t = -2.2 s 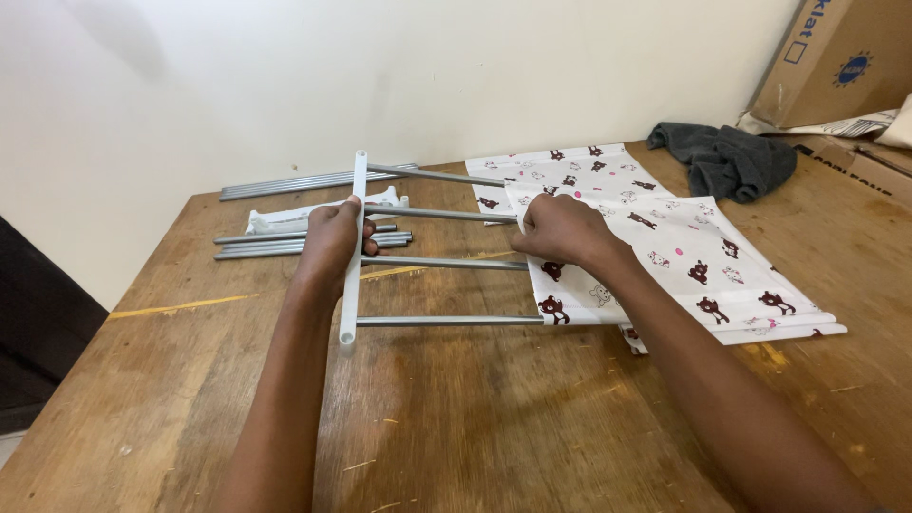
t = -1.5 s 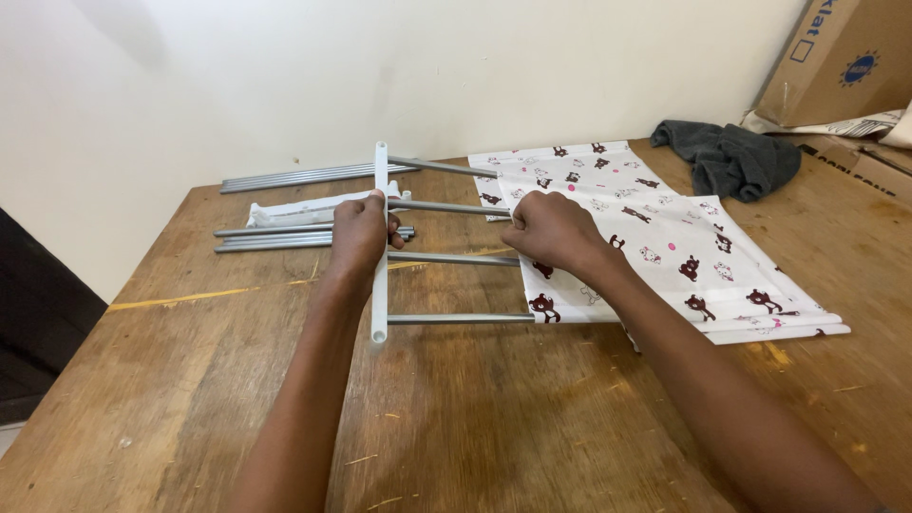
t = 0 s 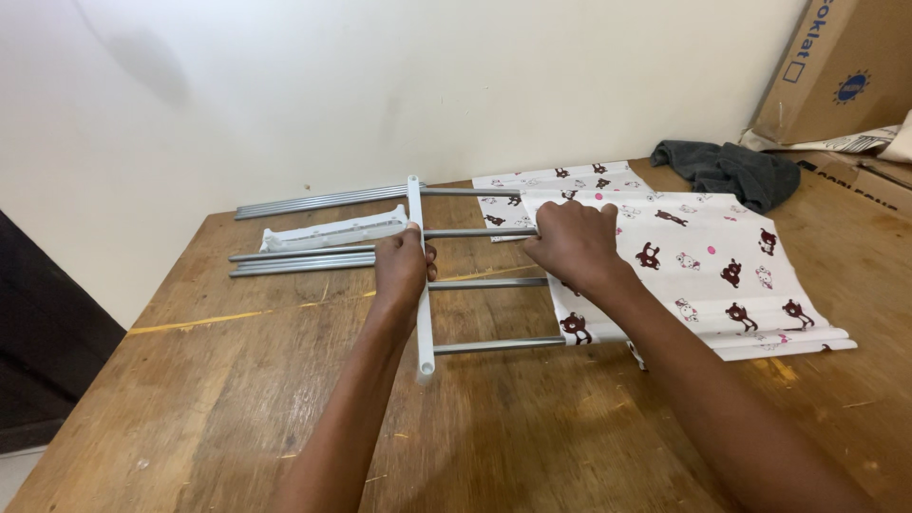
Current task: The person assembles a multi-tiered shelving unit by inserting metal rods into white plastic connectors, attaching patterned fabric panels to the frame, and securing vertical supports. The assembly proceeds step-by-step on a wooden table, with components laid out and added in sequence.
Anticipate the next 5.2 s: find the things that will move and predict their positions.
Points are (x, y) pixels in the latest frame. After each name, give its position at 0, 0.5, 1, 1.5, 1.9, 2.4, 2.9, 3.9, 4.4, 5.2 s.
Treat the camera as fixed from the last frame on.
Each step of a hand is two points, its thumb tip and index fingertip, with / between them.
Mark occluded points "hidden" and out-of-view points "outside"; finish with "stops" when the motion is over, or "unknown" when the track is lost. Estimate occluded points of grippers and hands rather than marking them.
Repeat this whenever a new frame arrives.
white plastic connector with four attached rods: (420, 275) (456, 295) (456, 294) (435, 293) (270, 345) (253, 379) (246, 385) (227, 400) (213, 399) (205, 396)
bear-patterned fabric panel: (638, 266) (597, 291) (596, 290) (555, 288) (413, 321) (391, 346) (397, 344) (371, 358) (364, 376) (362, 349)
white plastic connector: (335, 229) (335, 229) (335, 229) (335, 229) (335, 229) (335, 229) (299, 232) (551, 199) (546, 246) (508, 258)
left hand: (413, 224)/(434, 240) (446, 244)/(464, 269) (445, 244)/(464, 266) (425, 248)/(441, 256) (274, 290)/(277, 293) (255, 330)/(241, 328) (306, 285)/(295, 267) (471, 263)/(461, 253) (467, 264)/(467, 259) (452, 221)/(447, 219)
right hand: (540, 246)/(557, 255) (473, 261)/(499, 270) (474, 288)/(502, 297) (454, 267)/(476, 279) (500, 262)/(508, 254) (439, 246)/(438, 230) (375, 241)/(367, 233) (543, 214)/(541, 219) (528, 241)/(516, 245) (507, 253)/(494, 255)

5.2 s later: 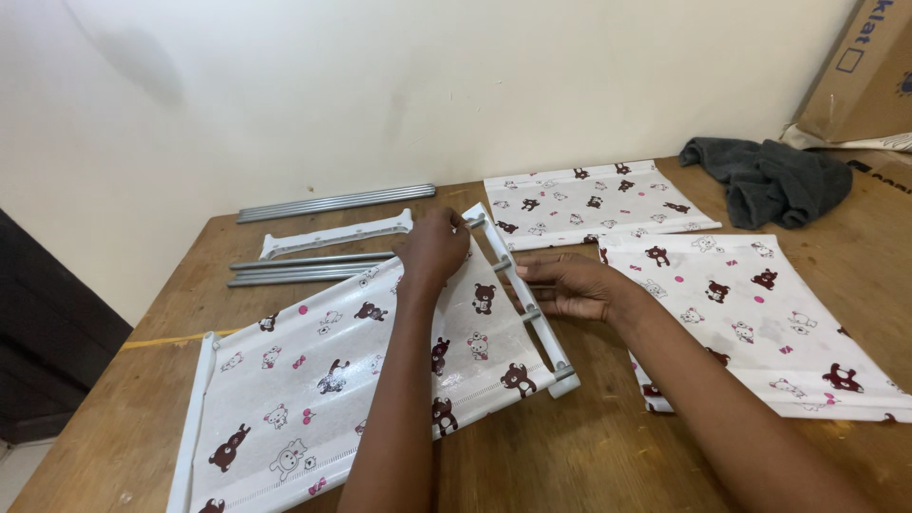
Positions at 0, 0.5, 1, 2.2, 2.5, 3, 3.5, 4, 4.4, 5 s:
white plastic connector with four attached rods: (194, 420) (185, 419) (188, 417) (177, 446) (177, 450) (177, 456) (171, 455) (178, 445) (263, 324) (267, 289)
bear-patterned fabric panel: (363, 366) (357, 370) (357, 370) (344, 389) (344, 389) (347, 388) (347, 379) (356, 377) (429, 276) (431, 246)
white plastic connector: (522, 294) (525, 299) (529, 303) (523, 317) (526, 317) (516, 313) (519, 314) (518, 317) (591, 255) (589, 228)
left hand: (461, 230)/(457, 227) (459, 238)/(457, 235) (461, 241)/(461, 240) (512, 322)/(502, 324) (517, 336)/(509, 324) (546, 394)/(536, 367) (470, 300)/(454, 290) (214, 351)/(182, 378) (271, 262)/(273, 258) (268, 230)/(288, 216)
right hand: (521, 268)/(507, 268) (518, 280)/(503, 260) (516, 286)/(502, 262) (522, 308)/(513, 304) (524, 315)/(517, 315) (532, 316)/(515, 308) (520, 315)/(506, 304) (520, 315)/(505, 287) (570, 241)/(567, 252) (591, 198)/(573, 229)

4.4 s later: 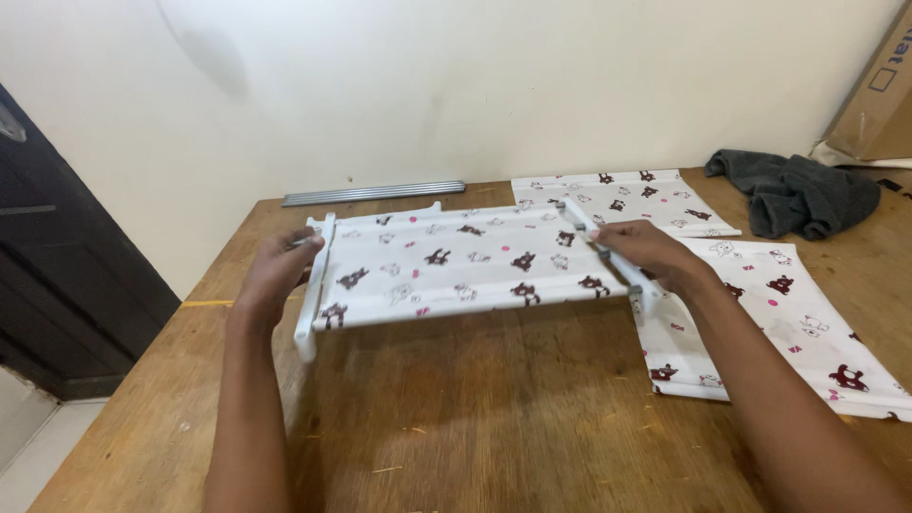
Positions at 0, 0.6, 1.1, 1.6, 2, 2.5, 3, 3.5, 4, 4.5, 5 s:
white plastic connector with four attached rods: (315, 282) (324, 248) (316, 266) (327, 272) (317, 283) (311, 309) (286, 308) (292, 349) (305, 276) (288, 350) (288, 350)
bear-patterned fabric panel: (456, 261) (462, 231) (457, 250) (464, 264) (461, 278) (458, 279) (430, 306) (430, 337) (434, 329) stops
white plastic connector: (610, 249) (609, 223) (618, 238) (623, 254) (626, 265) (629, 261) (598, 285) (588, 315) (590, 311) (559, 252) (559, 252)
left hand: (319, 236)/(318, 235) (321, 204)/(336, 196) (320, 233)/(309, 218) (329, 249)/(323, 223) (313, 228)/(311, 214) (305, 211)/(303, 198) (292, 247)/(290, 230) (298, 301)/(299, 283) (316, 286)/(308, 280) (336, 245)/(327, 234) (358, 250)/(353, 241)
right hand: (591, 236)/(588, 248) (613, 196)/(594, 225) (607, 200)/(593, 189) (613, 204)/(604, 188) (616, 196)/(609, 200) (598, 185)/(599, 166) (569, 232)/(558, 215) (555, 271)/(558, 269) (547, 263)/(558, 253) (431, 230)/(423, 227) (427, 233)/(426, 234)

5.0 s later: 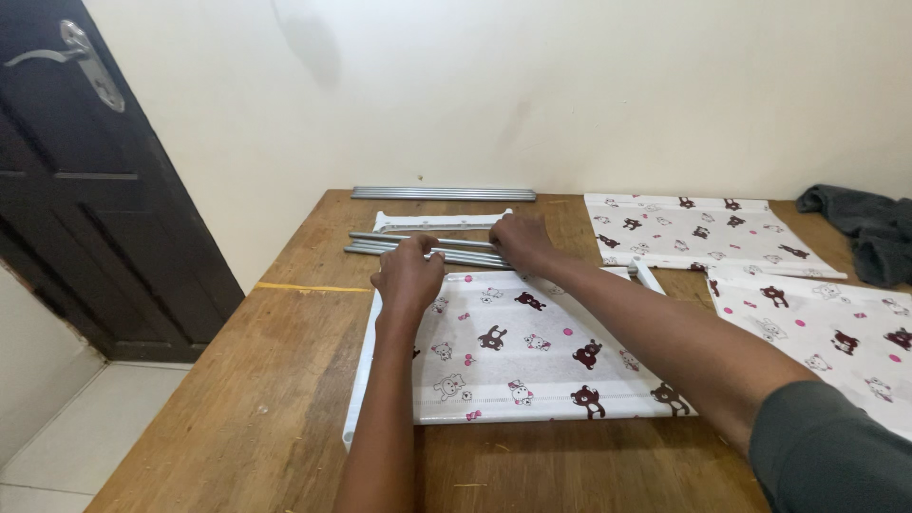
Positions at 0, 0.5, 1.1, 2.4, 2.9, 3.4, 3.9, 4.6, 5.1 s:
white plastic connector with four attached rods: (363, 363) (363, 363) (363, 363) (363, 363) (363, 363) (363, 363) (363, 363) (377, 336) (388, 347)
bear-patterned fabric panel: (516, 343) (516, 343) (497, 352) (524, 349) stops
white plastic connector: (648, 284) (648, 284) (692, 348) (654, 304) stops
metal rod: (432, 241) (731, 122) (744, 147) (701, 142) (706, 138) (704, 141) (697, 147) (708, 141) (708, 141)
left hand: (440, 256)/(433, 245) (549, 271)/(539, 253) (668, 315)/(623, 288) (654, 225)/(640, 205) (675, 207)/(668, 206) (670, 209)/(660, 209) (548, 247)/(545, 232) (380, 283)/(377, 279) (384, 279)/(387, 270)
right hand: (501, 244)/(498, 245) (681, 225)/(690, 227) (668, 241)/(672, 233) (650, 246)/(650, 237) (658, 239)/(662, 241) (655, 244)/(662, 244) (634, 238)/(654, 265) (507, 258)/(502, 255) (505, 259)/(506, 252)

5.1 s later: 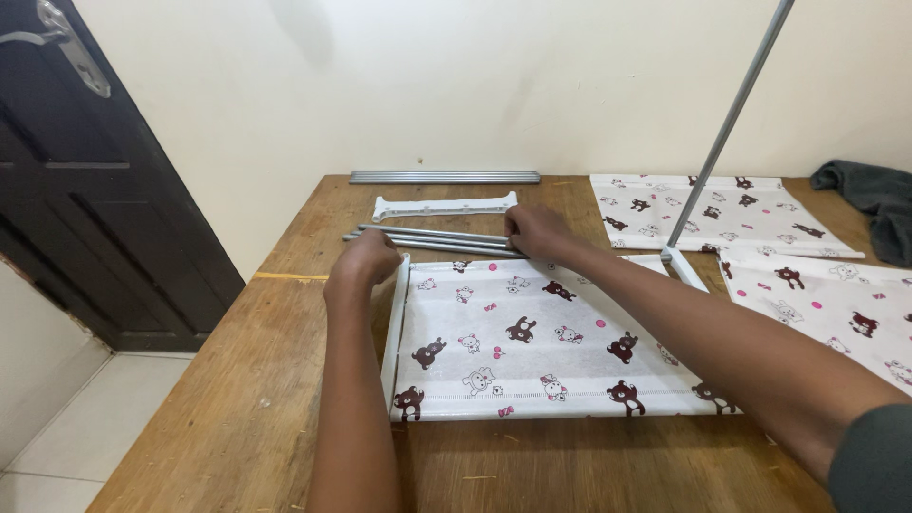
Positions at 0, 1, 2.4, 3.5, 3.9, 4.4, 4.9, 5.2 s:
white plastic connector with four attached rods: (395, 331) (395, 329) (382, 335) (382, 335) (382, 335) (382, 335) (388, 341) (377, 334)
metal rod: (439, 234) (424, 117) (373, 126) (370, 131) (365, 131) (364, 141) stops
metal rod: (439, 242) (439, 242) hidden hidden (437, 238) (472, 149) (490, 167) (447, 189)
left hand: (389, 262)/(391, 254) (402, 270)/(396, 254) (380, 220)/(380, 210) (388, 196)/(385, 192) (377, 200)/(373, 180) (377, 236)/(363, 221) (395, 448)/(379, 348) (377, 402)/(370, 341)
right hand: (511, 240)/(512, 233) (412, 227)/(413, 222) (394, 235)/(394, 230) (403, 239)/(397, 231) (464, 234)/(463, 232) (524, 202)/(521, 195) (480, 222)/(462, 229) (429, 243)/(432, 251)

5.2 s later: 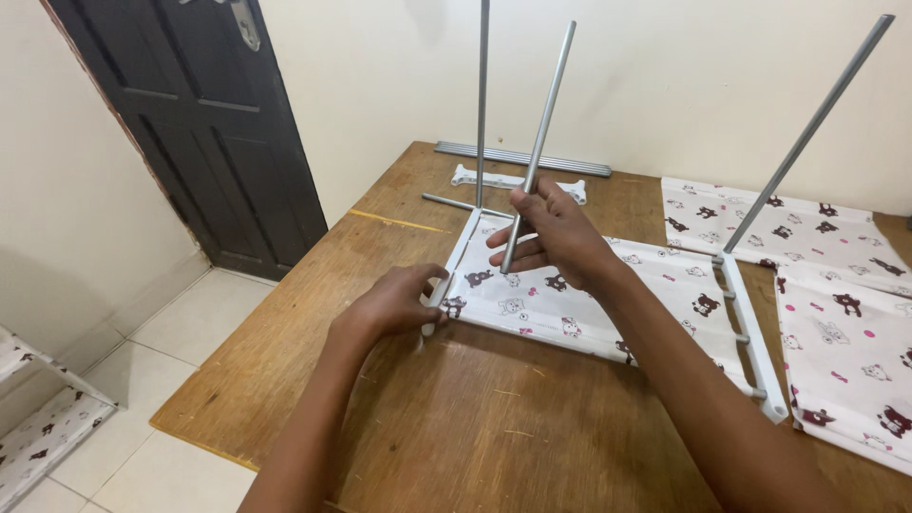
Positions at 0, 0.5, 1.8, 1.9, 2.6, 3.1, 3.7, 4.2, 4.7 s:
white plastic connector with four attached rods: (453, 266) (434, 287) (462, 235) stops
bear-patterned fabric panel: (577, 296) (580, 288) (580, 274) stops
metal rod: (539, 147) (419, 155) (406, 158) (405, 157) (409, 144) stops
metal rod: (487, 211) (487, 211) (487, 211) (487, 211) (487, 211) (432, 182) (533, 118) (800, 124) outside
left hand: (444, 320)/(445, 274) (426, 315)/(425, 286) (419, 213)/(413, 196) (420, 212)/(414, 197) (418, 184)/(388, 137) (538, 76)/(530, 40) (557, 144)/(552, 126) (712, 287)/(693, 280) (741, 399)/(764, 381)
right hand: (514, 191)/(514, 201) (428, 260)/(439, 246) (407, 271)/(414, 258) (407, 272)/(413, 258) (502, 200)/(505, 201) (518, 196)/(509, 184) (571, 160)/(571, 158) (739, 201)/(737, 193) (806, 340)/(809, 317)

